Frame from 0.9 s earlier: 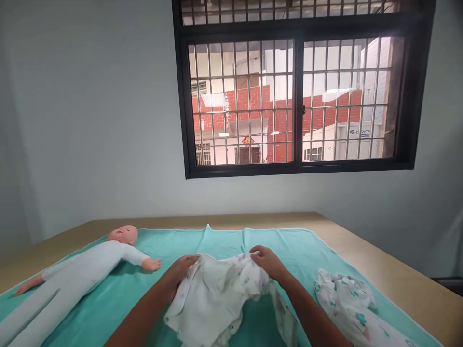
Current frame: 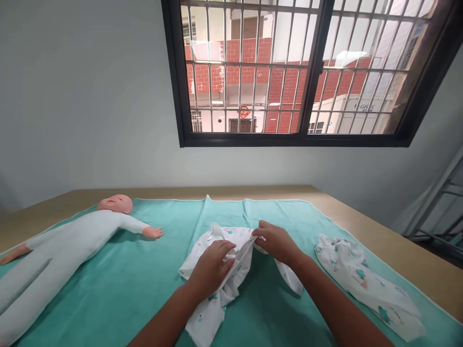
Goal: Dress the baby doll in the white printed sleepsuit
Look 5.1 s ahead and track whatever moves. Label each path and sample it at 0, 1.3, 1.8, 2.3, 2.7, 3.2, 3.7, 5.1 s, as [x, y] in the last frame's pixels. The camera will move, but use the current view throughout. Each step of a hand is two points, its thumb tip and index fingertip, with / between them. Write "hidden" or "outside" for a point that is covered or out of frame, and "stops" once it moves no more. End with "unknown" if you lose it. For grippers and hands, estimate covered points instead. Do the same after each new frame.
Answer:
white printed sleepsuit top: [228, 265] [222, 241] [223, 243] [227, 268] [237, 279] [231, 268] [234, 274] [239, 266]
left hand: [232, 260]/[238, 248] [154, 216]/[151, 218] [153, 214]/[156, 221] [171, 221]/[186, 215] [215, 282]/[221, 266] [199, 228]/[199, 232] [175, 239]/[185, 233] [236, 272]/[236, 262]
right hand: [258, 240]/[253, 240] [277, 221]/[274, 211] [273, 223]/[269, 220] [274, 219]/[268, 221] [264, 227]/[264, 231] [262, 247]/[262, 247] [286, 228]/[276, 225] [261, 228]/[264, 235]

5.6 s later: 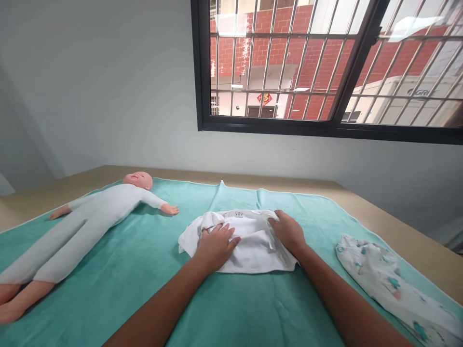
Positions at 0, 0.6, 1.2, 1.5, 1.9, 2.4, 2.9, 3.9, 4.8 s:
white printed sleepsuit top: [245, 243] [244, 242] [243, 250] [245, 251] [249, 252] [246, 260] [240, 259] [243, 258] [246, 259]
left hand: [238, 238]/[237, 230] [226, 273]/[221, 267] [223, 270]/[209, 278] [220, 254]/[207, 267] [243, 237]/[246, 236] [257, 221]/[257, 220] [262, 220]/[261, 222] [265, 227]/[264, 218] [262, 227]/[263, 214]
right hand: [273, 219]/[275, 216] [261, 280]/[266, 272] [262, 283]/[271, 289] [287, 231]/[290, 238] [291, 236]/[293, 237] [277, 239]/[274, 243] [279, 236]/[279, 236] [301, 220]/[298, 223] [312, 216]/[308, 219]

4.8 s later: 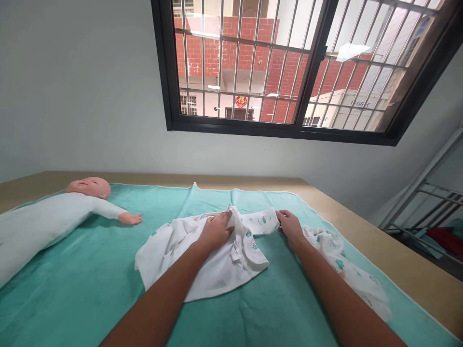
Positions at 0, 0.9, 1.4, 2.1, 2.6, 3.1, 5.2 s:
white printed sleepsuit top: [216, 262] [215, 262] [216, 264] [220, 264] [220, 265] [221, 259] [203, 261]
left hand: [232, 227]/[233, 214] [232, 227]/[234, 217] [231, 228]/[234, 219] [240, 229]/[238, 226] [242, 234]/[241, 230] [224, 221]/[225, 214] [148, 243]/[148, 234]
right hand: [277, 212]/[274, 215] [267, 217]/[269, 219] [259, 243]/[266, 244] [265, 234]/[270, 247] [248, 234]/[253, 238] [259, 226]/[256, 220] [189, 244]/[182, 232]

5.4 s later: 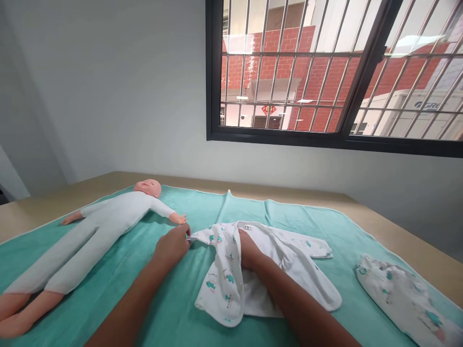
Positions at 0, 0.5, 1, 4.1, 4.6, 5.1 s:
white printed sleepsuit top: [246, 273] [245, 274] [242, 274] [202, 238] stops
baby doll with white cloth body: [112, 218] [112, 218] [112, 218] [259, 247] [256, 234] [253, 235]
left hand: [185, 239]/[188, 238] [180, 240]/[196, 228] [198, 234]/[198, 230] [245, 258]/[236, 249] [222, 239]/[222, 243] unknown
right hand: [229, 254]/[222, 240] [229, 251]/[223, 238] [235, 240]/[231, 236] [277, 220]/[268, 226] [274, 220]/[277, 231] [279, 222]/[285, 226]

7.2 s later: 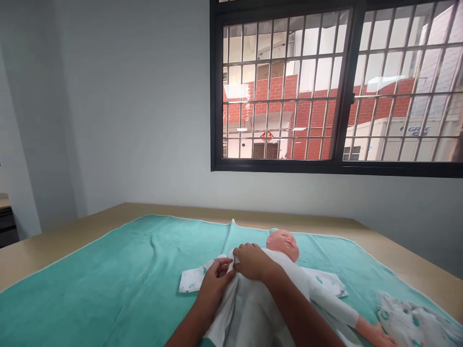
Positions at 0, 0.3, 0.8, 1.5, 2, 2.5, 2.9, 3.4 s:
white printed sleepsuit top: [223, 308] [222, 302] [226, 301] [209, 312] [227, 305] [230, 313] [238, 314] [235, 286]
baby doll with white cloth body: [264, 294] [268, 286] [266, 289] [249, 296] [250, 298] [251, 301] [252, 299] [254, 286]
left hand: [235, 269]/[232, 262] [234, 270]/[231, 264] [236, 273]/[240, 260] [233, 277]/[238, 258] [232, 285]/[240, 272] [226, 266]/[228, 273] [233, 267]/[236, 270] [315, 336]/[309, 304]
right hand: [236, 264]/[235, 261] [281, 245]/[288, 262] [287, 261]/[280, 265] [271, 280]/[261, 264] [268, 276]/[260, 265] [270, 275]/[263, 269] [282, 274]/[282, 275] [286, 276]/[283, 270]

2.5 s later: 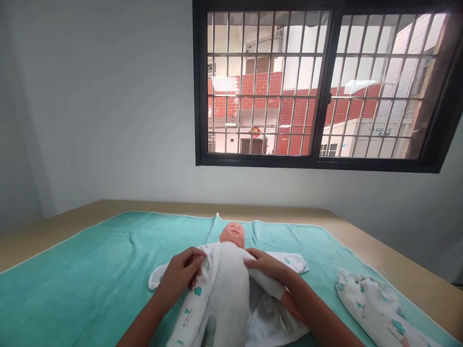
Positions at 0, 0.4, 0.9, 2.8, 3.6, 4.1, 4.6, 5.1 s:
white printed sleepsuit top: [199, 294] [203, 292] [204, 271] [255, 269] [231, 283] [247, 275] [253, 262] [255, 268]
baby doll with white cloth body: [228, 284] [229, 283] [233, 272] [231, 278] [215, 280] [221, 273] [216, 268] [221, 275]
left hand: [205, 255]/[207, 261] [212, 256]/[215, 258] [284, 309]/[281, 283] [230, 242]/[227, 244] [194, 278]/[199, 262] [186, 268]/[193, 261] [191, 277]/[203, 259] [194, 280]/[203, 258]
right hand: [247, 261]/[242, 256] [260, 259]/[260, 260] [264, 261]/[262, 256] [230, 281]/[218, 261] [228, 258]/[225, 242] [249, 257]/[239, 246] [238, 287]/[229, 265] [252, 291]/[240, 264]

